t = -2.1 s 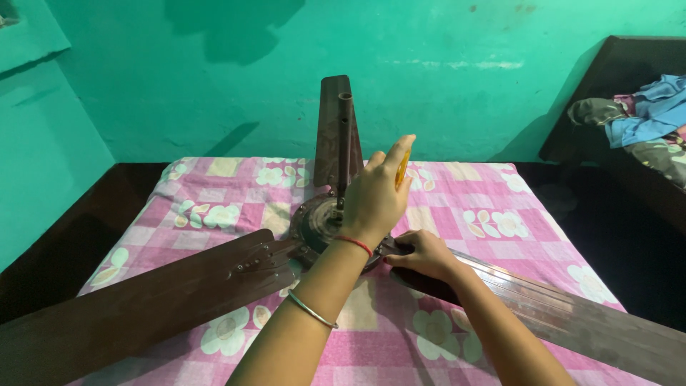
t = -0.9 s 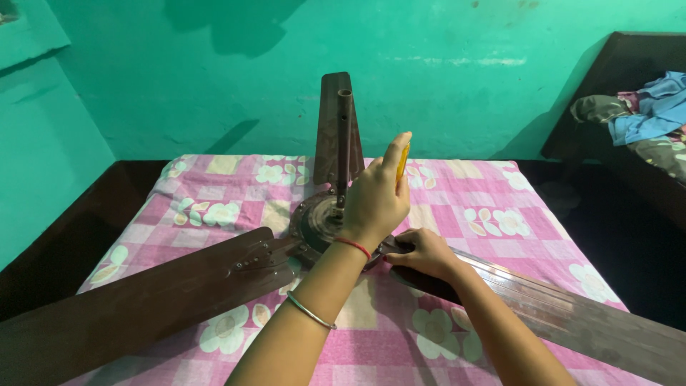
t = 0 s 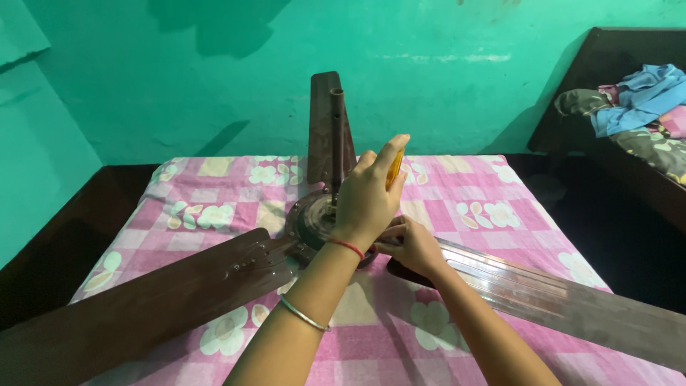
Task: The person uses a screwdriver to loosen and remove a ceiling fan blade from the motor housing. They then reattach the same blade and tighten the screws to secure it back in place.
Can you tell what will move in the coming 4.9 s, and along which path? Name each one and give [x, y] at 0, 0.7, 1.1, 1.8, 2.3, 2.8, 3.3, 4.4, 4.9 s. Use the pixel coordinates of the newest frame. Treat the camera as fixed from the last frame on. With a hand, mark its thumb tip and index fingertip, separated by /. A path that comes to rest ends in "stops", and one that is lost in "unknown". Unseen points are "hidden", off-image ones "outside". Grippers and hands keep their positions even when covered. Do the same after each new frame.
yellow-handled screwdriver: [392, 175] [394, 174] [394, 172] [379, 179] [360, 172] [269, 169] [221, 208] [209, 245] [213, 239]
brown fan blade: [547, 300] [542, 298] [543, 298] [544, 301] [542, 298] [477, 277] stops
small dark screw: hidden hidden hidden [372, 246] [371, 241] [310, 228] [252, 216] [231, 222] [230, 222]
left hand: [404, 174]/[403, 135] [403, 174]/[408, 133] [400, 172]/[407, 136] [392, 180]/[386, 142] [374, 173]/[355, 130] [279, 167]/[265, 132] [214, 211]/[212, 209] [203, 251]/[202, 243] [212, 237]/[206, 236]
right hand: [375, 249]/[376, 239] [375, 249]/[377, 240] [377, 249]/[380, 240] [377, 249]/[376, 239] [377, 243]/[373, 236] [312, 235]/[305, 221] [254, 220]/[250, 215] [232, 219]/[227, 218] [259, 229]/[256, 212]

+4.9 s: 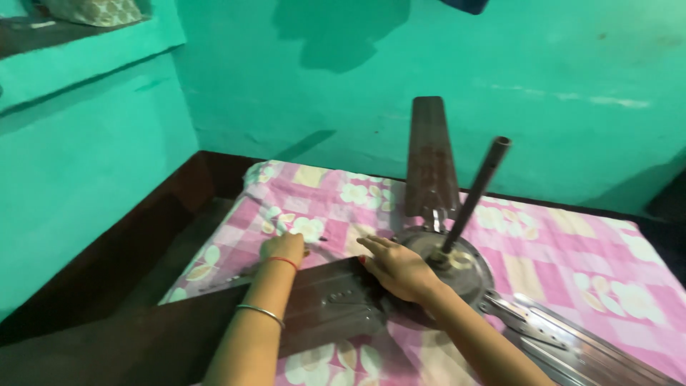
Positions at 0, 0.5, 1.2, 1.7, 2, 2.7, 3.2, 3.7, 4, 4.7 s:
yellow-handled screwdriver: [304, 252] [399, 195] [564, 243] [560, 246] [569, 243] [563, 245] [557, 241] [560, 241] [553, 244] [551, 231]
brown fan blade: [590, 356] outside outside outside outside outside outside outside outside outside
left hand: [305, 251]/[298, 247] [406, 203]/[400, 172] [572, 248]/[588, 209] [554, 254]/[587, 203] [565, 253]/[593, 201] [564, 252]/[596, 203] [559, 249]/[588, 200] [563, 249]/[592, 199] [560, 247]/[589, 196] [557, 239]/[582, 191]
right hand: [366, 262]/[362, 241] [503, 306]/[502, 286] [493, 360]/[509, 293] [490, 347]/[505, 302] [495, 329]/[499, 304] [494, 329]/[497, 306] [495, 328]/[497, 304] [495, 328]/[498, 304] [495, 328]/[500, 306] [504, 325]/[506, 303]

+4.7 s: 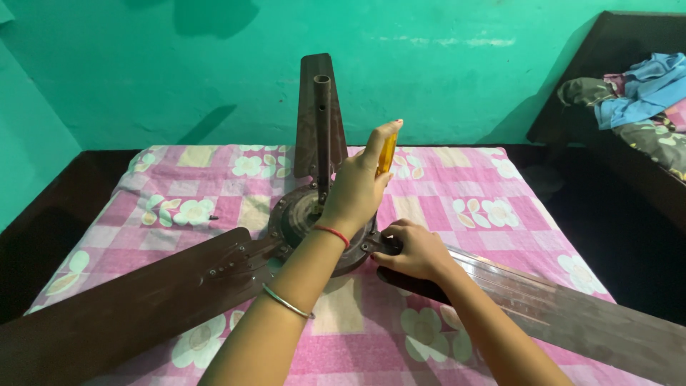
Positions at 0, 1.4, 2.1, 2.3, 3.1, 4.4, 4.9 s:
yellow-handled screwdriver: [384, 164] [401, 164] [383, 169] [385, 168] [416, 176] [393, 170] [396, 170]
brown fan blade: [549, 309] [551, 311] [549, 310] [550, 312] [552, 310] [551, 298] [532, 256]
left hand: [394, 171]/[397, 123] [397, 171]/[412, 130] [398, 174]/[396, 127] [394, 166]/[401, 123] [419, 180]/[435, 138] [407, 175]/[407, 127] [404, 174]/[410, 127]
right hand: [376, 258]/[383, 239] [378, 287]/[388, 229] [384, 290]/[385, 236] [386, 292]/[385, 236] [385, 296]/[389, 232] [433, 306]/[403, 237] [430, 274]/[447, 240]

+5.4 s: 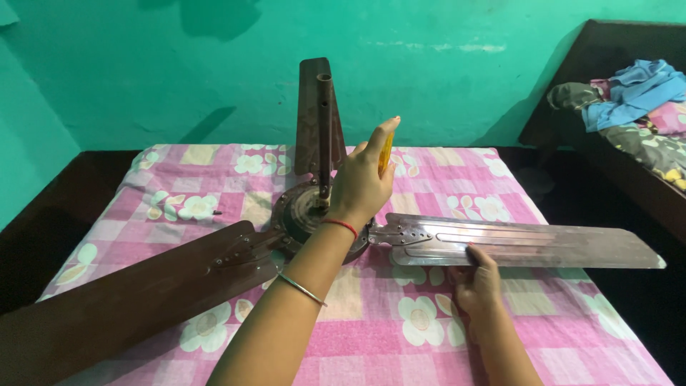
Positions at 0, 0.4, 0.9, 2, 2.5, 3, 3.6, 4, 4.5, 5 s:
yellow-handled screwdriver: [384, 163] [379, 158] [384, 161] [385, 151] [379, 154] [382, 154] [383, 155] [385, 150] [382, 155] [386, 144]
brown fan blade: [517, 244] [518, 235] [519, 234] [515, 231] stops
left hand: [391, 163]/[395, 117] [386, 161]/[389, 118] [390, 163]/[393, 116] [392, 153]/[396, 111] [391, 156]/[390, 112] [394, 156]/[394, 116] [393, 147]/[394, 108] [396, 152]/[394, 112] [392, 156]/[391, 110] [391, 150]/[385, 106]
right hand: [470, 245]/[469, 243] [455, 240]/[451, 236] [445, 257]/[446, 247] [449, 241]/[446, 242] stops

